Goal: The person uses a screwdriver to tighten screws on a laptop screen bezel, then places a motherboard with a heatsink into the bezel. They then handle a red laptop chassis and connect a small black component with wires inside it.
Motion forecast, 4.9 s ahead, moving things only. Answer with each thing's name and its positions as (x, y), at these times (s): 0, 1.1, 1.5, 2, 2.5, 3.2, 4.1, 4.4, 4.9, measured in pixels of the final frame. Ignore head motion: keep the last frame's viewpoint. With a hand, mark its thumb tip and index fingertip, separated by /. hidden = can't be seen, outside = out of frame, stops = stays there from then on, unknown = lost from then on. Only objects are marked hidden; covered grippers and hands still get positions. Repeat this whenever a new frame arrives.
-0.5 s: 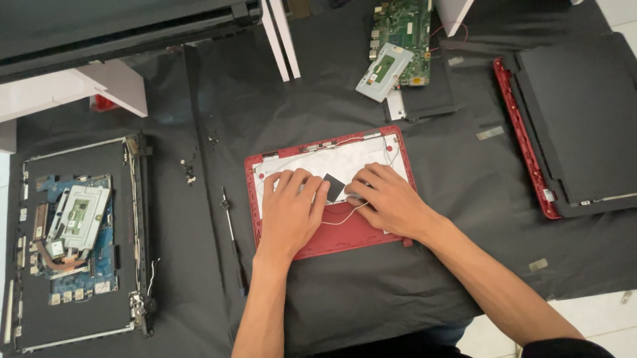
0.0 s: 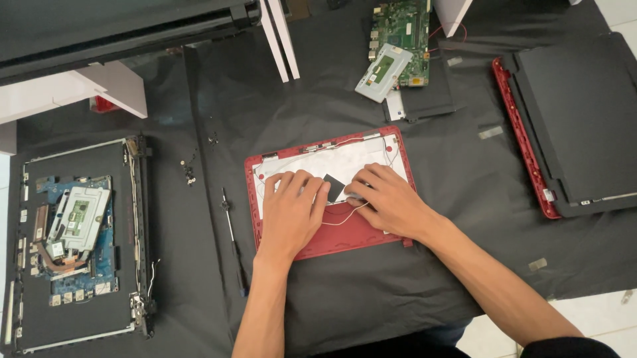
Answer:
white display cable with connector: (340, 221) (340, 221) (335, 224) (323, 258) (332, 285) stops
thin black antenna wire: (386, 151) (386, 151) (386, 151) (361, 157) (361, 159) (349, 168) (337, 174) stops
thin gray antenna wire: hidden hidden hidden (304, 160) (314, 165) (332, 168) (335, 169) (335, 169) (348, 177)
left hand: (326, 186)/(321, 185) (325, 186)/(320, 185) (299, 181)/(296, 179) (310, 237)/(297, 231) (295, 207)/(294, 207) (306, 197)/(301, 194) (315, 202)/(317, 195) (321, 204)/(322, 197) (331, 211)/(334, 206)
right hand: (351, 204)/(350, 194) (351, 206)/(350, 195) (351, 206)/(351, 194) (355, 242)/(363, 229) (374, 179)/(379, 157) (370, 186)/(372, 180) (357, 202)/(361, 198) (357, 203)/(361, 197) (362, 182)/(348, 157)

